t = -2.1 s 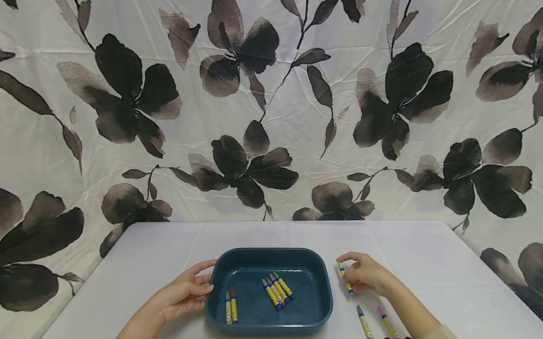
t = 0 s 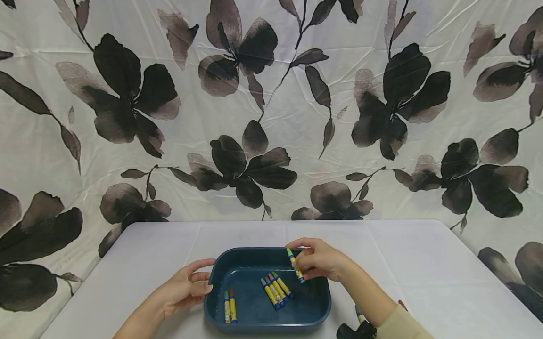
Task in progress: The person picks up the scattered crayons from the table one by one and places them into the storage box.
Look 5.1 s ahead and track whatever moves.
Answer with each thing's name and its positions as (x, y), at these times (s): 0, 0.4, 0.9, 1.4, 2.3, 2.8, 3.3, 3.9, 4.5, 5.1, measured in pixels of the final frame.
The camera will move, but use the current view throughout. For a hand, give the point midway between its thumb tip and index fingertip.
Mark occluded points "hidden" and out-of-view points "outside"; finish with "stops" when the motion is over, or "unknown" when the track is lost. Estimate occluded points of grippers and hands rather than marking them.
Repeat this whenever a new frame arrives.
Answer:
light green crayon with yellow wrapper: (295, 266) (286, 270) (276, 280) (271, 286) (261, 299) stops
right hand: (283, 255) (273, 261) (264, 270) (259, 276) (270, 265) (284, 257) (293, 256) (302, 254) (320, 255) (343, 263)

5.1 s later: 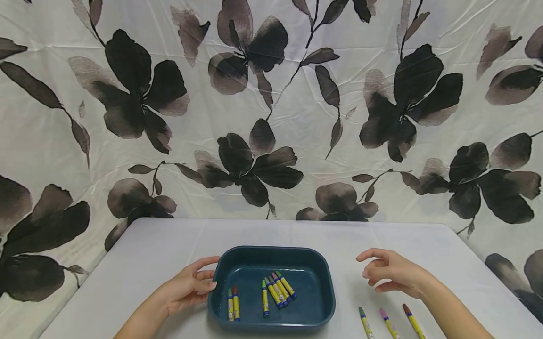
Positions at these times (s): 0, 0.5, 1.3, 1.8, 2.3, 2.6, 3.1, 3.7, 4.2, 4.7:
reddish-brown crayon with yellow wrapper: (414, 322) (414, 322) (414, 322) (414, 322) (414, 322) (415, 323) (417, 323) (410, 298) (402, 279) (386, 273)
right hand: (349, 264) (372, 277) (394, 302) (398, 310) (397, 311) (395, 312) (396, 311) (389, 282) (383, 264) (368, 259)

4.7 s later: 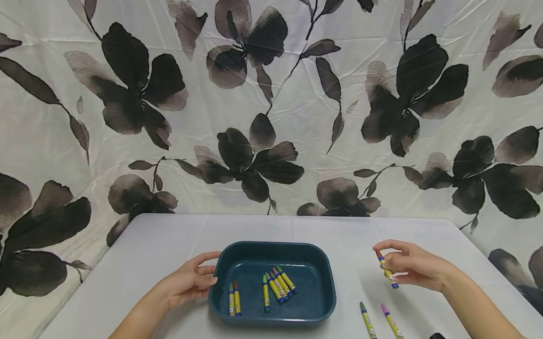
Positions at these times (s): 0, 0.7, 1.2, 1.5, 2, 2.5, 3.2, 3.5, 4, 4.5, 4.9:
reddish-brown crayon with yellow wrapper: (387, 269) (354, 263) (327, 260) (314, 263) (298, 271) (286, 281) (266, 294) stops
right hand: (369, 255) (336, 248) (311, 247) (297, 251) (283, 259) (272, 269) (268, 271) (274, 264) (288, 257) (304, 253) (319, 257)

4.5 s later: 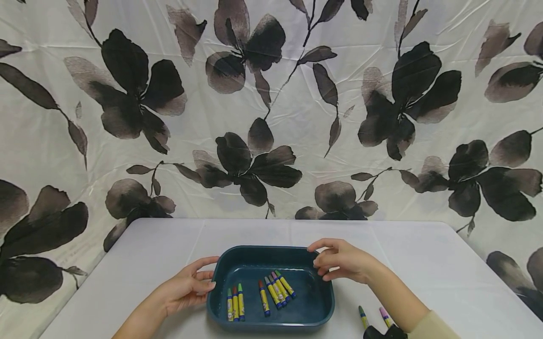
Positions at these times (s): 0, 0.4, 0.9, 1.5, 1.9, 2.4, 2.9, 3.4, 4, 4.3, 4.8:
right hand: (303, 256) (318, 260) (337, 266) (353, 274) (364, 283) (374, 296) (377, 301) (378, 309) (373, 315) (371, 317) (374, 314)

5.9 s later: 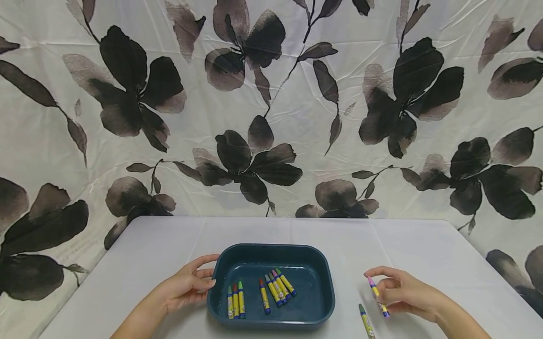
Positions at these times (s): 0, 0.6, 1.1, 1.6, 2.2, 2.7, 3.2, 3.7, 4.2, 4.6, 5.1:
pink crayon with yellow wrapper: (378, 297) (367, 289) (350, 280) (338, 274) (325, 270) (314, 270) (300, 271) (285, 276) (274, 286) (270, 293) (267, 296)
right hand: (362, 286) (350, 277) (334, 268) (321, 263) (310, 259) (299, 259) (285, 261) (272, 266) (261, 277) (261, 278) (266, 273)

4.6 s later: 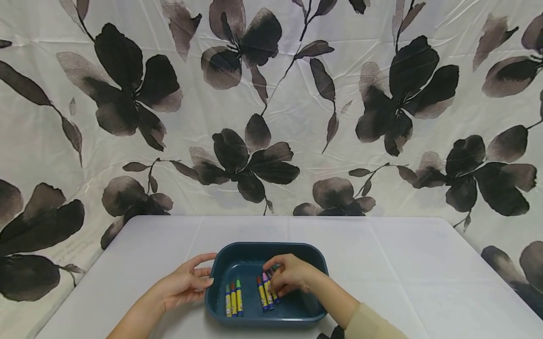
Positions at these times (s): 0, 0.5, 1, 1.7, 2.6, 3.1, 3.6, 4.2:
right hand: (259, 276) (264, 271) (282, 252) (308, 247) (332, 260) (342, 276) (352, 299) (350, 305)

